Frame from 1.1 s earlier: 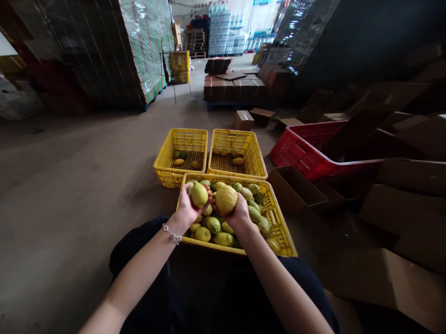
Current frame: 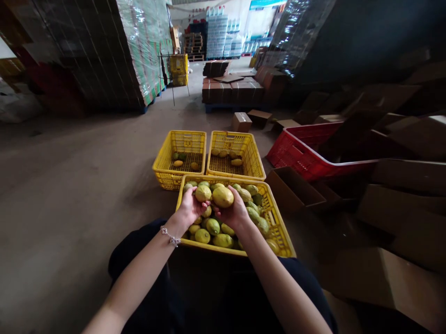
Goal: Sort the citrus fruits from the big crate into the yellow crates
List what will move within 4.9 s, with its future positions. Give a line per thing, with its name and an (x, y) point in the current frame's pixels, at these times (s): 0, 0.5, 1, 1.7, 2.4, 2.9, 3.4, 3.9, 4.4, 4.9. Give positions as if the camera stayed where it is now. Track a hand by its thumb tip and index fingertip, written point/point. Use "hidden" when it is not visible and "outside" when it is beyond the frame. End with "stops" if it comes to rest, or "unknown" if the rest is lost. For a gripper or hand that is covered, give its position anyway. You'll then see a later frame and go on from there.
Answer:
large yellow lemon: (222, 197) (223, 196) (223, 194) (227, 188) (227, 188) (223, 192) (231, 196) stops
left hand: (197, 187)/(205, 188) (200, 187)/(207, 188) (206, 184)/(206, 182) (214, 195)/(204, 181) unknown
right hand: (226, 187)/(216, 191) (226, 186)/(219, 190) (224, 184)/(219, 188) (219, 194)/(231, 182) (224, 190)/(232, 179) (216, 192)/(225, 185) (227, 182)/(227, 187) (236, 182)/(232, 186) (232, 185)/(227, 189) (233, 187)/(229, 189)

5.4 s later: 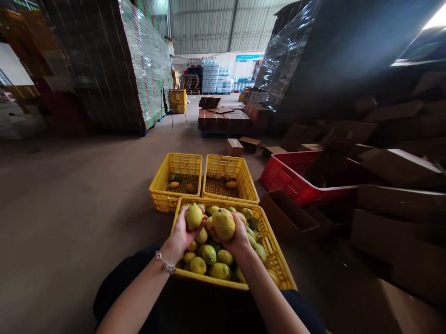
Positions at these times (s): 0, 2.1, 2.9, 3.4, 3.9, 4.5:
left hand: (192, 207)/(199, 205) (185, 206)/(188, 204) (185, 202)/(186, 204) (190, 210)/(195, 203) stops

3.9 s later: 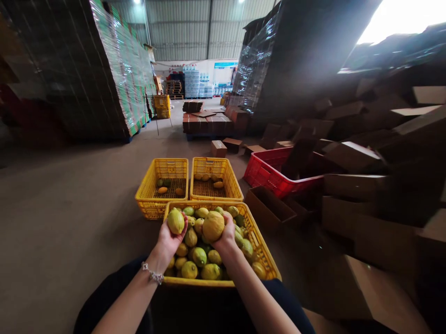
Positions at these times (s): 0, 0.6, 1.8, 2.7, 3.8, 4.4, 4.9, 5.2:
small yellow-green lemon: (176, 221) (174, 218) (182, 206) (190, 208) (186, 238) (175, 188) (172, 185) (172, 185)
large yellow lemon: (213, 226) (206, 221) (208, 211) (210, 210) (208, 230) (216, 220) (203, 243) (209, 239)
left hand: (172, 216)/(177, 209) (172, 214)/(180, 208) (175, 200)/(179, 204) (181, 211)/(180, 204) (194, 238)/(191, 237) (181, 197)/(180, 205) (165, 279)/(163, 272) (167, 270)/(165, 264)
right hand: (220, 211)/(213, 214) (213, 211)/(208, 211) (205, 206)/(209, 205) (205, 220)/(211, 205) (200, 223)/(205, 221) (213, 215)/(220, 214) (193, 239)/(198, 237) (197, 224)/(200, 225)

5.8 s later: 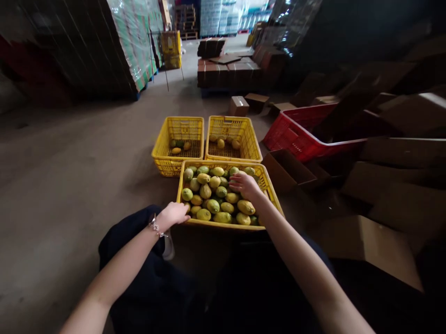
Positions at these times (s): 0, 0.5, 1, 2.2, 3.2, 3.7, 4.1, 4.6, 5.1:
large green lemon: (187, 194) (187, 194) (210, 165) (276, 175) (231, 174) (220, 173) (217, 175) (221, 179) (223, 178)
small yellow lemon: (194, 185) (194, 185) (194, 185) (194, 185) (198, 174) (199, 175) (198, 174) (203, 176) (204, 175)
left hand: (187, 217)/(185, 213) (189, 209)/(186, 204) (193, 214)/(191, 208) (214, 189)/(214, 179) (198, 161)/(206, 160) (195, 159)/(205, 164) (188, 156)/(194, 160) (204, 161)/(206, 165) (198, 165)/(203, 166)
right hand: (231, 176)/(232, 175) (189, 201)/(186, 192) (203, 168)/(208, 162) (282, 157)/(279, 163) (245, 156)/(236, 163) (231, 164)/(214, 164) (226, 161)/(216, 165) (222, 161)/(222, 168) unknown

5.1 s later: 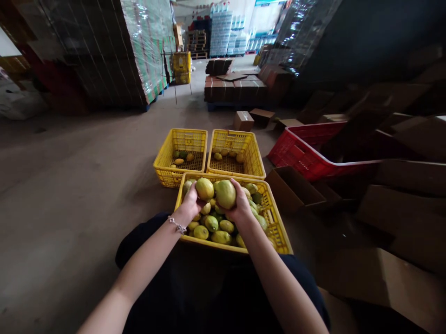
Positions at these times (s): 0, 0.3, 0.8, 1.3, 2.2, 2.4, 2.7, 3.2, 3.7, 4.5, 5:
large green lemon: (222, 194) (223, 193) (224, 192) (223, 191) (224, 190) (224, 190) (225, 188) (225, 189) (223, 190) (224, 190) (236, 176)
small yellow lemon: (204, 188) (201, 188) (200, 187) (201, 188) (201, 187) (201, 187) (202, 186) (206, 187) (205, 187) (206, 187) (207, 175)
left hand: (197, 179)/(202, 180) (193, 176)/(201, 178) (194, 175)/(200, 177) (194, 178)/(202, 177) (195, 180)/(202, 179) (195, 180)/(203, 179) (193, 180)/(208, 183) (199, 177)/(211, 184) (199, 178)/(210, 184) (202, 178)/(213, 185) (215, 179)/(202, 166)

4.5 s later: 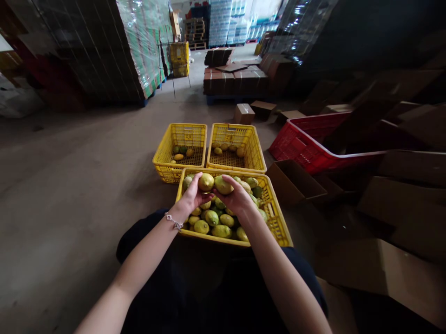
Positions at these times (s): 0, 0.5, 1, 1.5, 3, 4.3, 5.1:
large green lemon: (224, 185) (235, 170) (234, 174) (232, 171) (225, 180) (230, 186) (231, 189)
small yellow lemon: (206, 182) (205, 170) (210, 175) (207, 172) (206, 176) (200, 181) (195, 181)
left hand: (201, 173)/(213, 180) (214, 174)/(201, 161) (221, 185)/(207, 166) (212, 181)/(205, 160) (201, 167)/(208, 170) (197, 167)/(201, 170) (193, 168)/(200, 170)
right hand: (219, 178)/(223, 176) (224, 175)/(238, 162) (223, 182)/(233, 166) (226, 182)/(235, 163) (228, 168)/(224, 172) (234, 175)/(230, 178) (235, 174)/(229, 177)

